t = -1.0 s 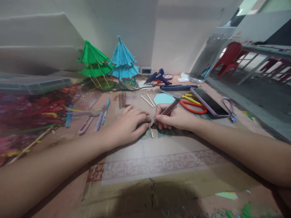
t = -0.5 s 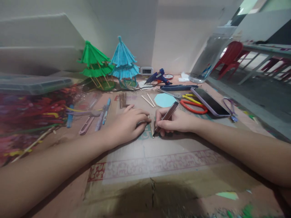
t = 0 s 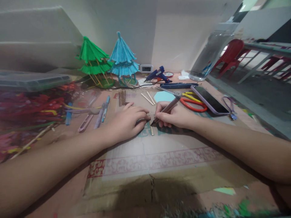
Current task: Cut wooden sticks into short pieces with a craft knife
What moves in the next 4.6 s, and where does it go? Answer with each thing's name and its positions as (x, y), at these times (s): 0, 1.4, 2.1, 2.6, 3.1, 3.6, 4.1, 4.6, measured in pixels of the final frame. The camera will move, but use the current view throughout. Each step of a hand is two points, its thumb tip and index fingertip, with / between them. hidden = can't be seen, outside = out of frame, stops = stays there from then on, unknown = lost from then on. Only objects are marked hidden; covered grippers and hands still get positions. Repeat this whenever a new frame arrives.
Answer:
brown marker pen: (165, 111) (165, 114) (166, 116) (165, 116) (166, 113) (167, 108) (166, 103) (165, 102)
left hand: (144, 121)/(150, 121) (145, 121)/(149, 121) (145, 121)/(149, 122) (145, 121)/(150, 121) (145, 121)/(150, 121) (152, 132)/(150, 120) (151, 135)/(154, 107) (152, 135)/(147, 115)
right hand: (154, 118)/(159, 117) (154, 124)/(159, 122) (154, 124)/(159, 123) (154, 125)/(158, 123) (155, 121)/(159, 121) (156, 114)/(160, 115) (156, 106)/(159, 105) (157, 102)/(160, 103)

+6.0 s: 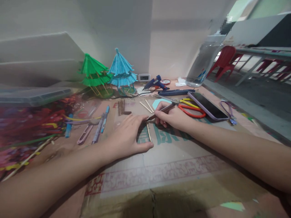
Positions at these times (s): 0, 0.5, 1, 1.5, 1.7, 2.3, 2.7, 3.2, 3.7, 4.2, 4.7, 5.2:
brown marker pen: (161, 112) (161, 113) (162, 114) (161, 115) (162, 118) stops
left hand: (151, 143)/(149, 119) (151, 143)/(149, 117) (151, 143)/(149, 117) (152, 143)/(149, 117) (152, 143)/(149, 117) (151, 143)/(150, 118) (151, 143)/(150, 118) (151, 143)/(149, 124) (152, 144)/(150, 127) stops
right hand: (153, 113)/(157, 113) (153, 115)/(158, 115) (153, 117)/(158, 117) (153, 117)/(158, 116) (154, 121)/(158, 120) (151, 119)/(155, 120) (151, 120)/(154, 121) (151, 125)/(155, 124) stops

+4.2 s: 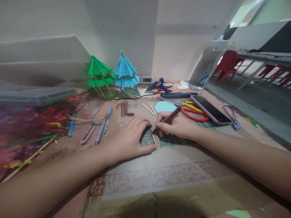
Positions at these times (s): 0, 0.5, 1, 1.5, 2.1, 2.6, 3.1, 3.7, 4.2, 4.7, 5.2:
brown marker pen: (166, 121) (166, 120) (166, 119) (167, 121) (167, 125) (167, 126) (166, 120) (167, 121) (167, 124) (167, 126) (167, 127)
left hand: (155, 146)/(152, 130) (154, 145)/(153, 129) (153, 146)/(152, 129) (154, 146)/(153, 130) (148, 132)/(153, 131) stops
right hand: (155, 127)/(158, 127) (156, 126)/(158, 127) (156, 128)/(159, 127) (155, 129)/(159, 129) (156, 134)/(160, 133) (156, 136)/(159, 134) (155, 127)/(158, 127) (155, 129)/(159, 129) (155, 132)/(159, 132) (156, 136)/(159, 134) (157, 137)/(160, 135)

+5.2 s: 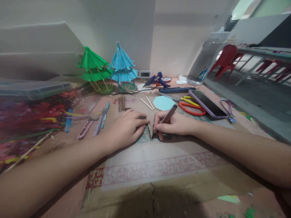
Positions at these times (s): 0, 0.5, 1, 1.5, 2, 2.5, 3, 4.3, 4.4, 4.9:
brown marker pen: (165, 121) (165, 121) (164, 114) stops
right hand: (154, 131)/(157, 129) (154, 131)/(157, 129) (153, 120)/(155, 121) (152, 122)/(155, 123) (152, 123)/(156, 123) (152, 121)/(155, 121) (151, 124)/(155, 123) (150, 121)/(154, 121) (151, 123)/(154, 123) (152, 123)/(156, 124)

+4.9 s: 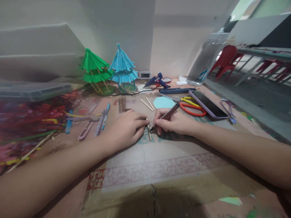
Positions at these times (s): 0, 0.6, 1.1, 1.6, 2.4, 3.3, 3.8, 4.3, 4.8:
brown marker pen: (165, 116) (165, 120) stops
right hand: (153, 124)/(157, 124) (153, 129)/(156, 129) (153, 133)/(157, 131) (153, 128)/(156, 128) (152, 128)/(155, 128) (152, 128)/(156, 128) (152, 131)/(156, 130) stops

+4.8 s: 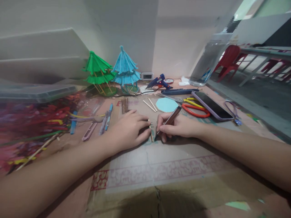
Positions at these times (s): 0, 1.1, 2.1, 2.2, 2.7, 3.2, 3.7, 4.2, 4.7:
right hand: (156, 133)/(160, 131) (156, 126)/(162, 126) (156, 129)/(162, 128) (156, 131)/(162, 130) stops

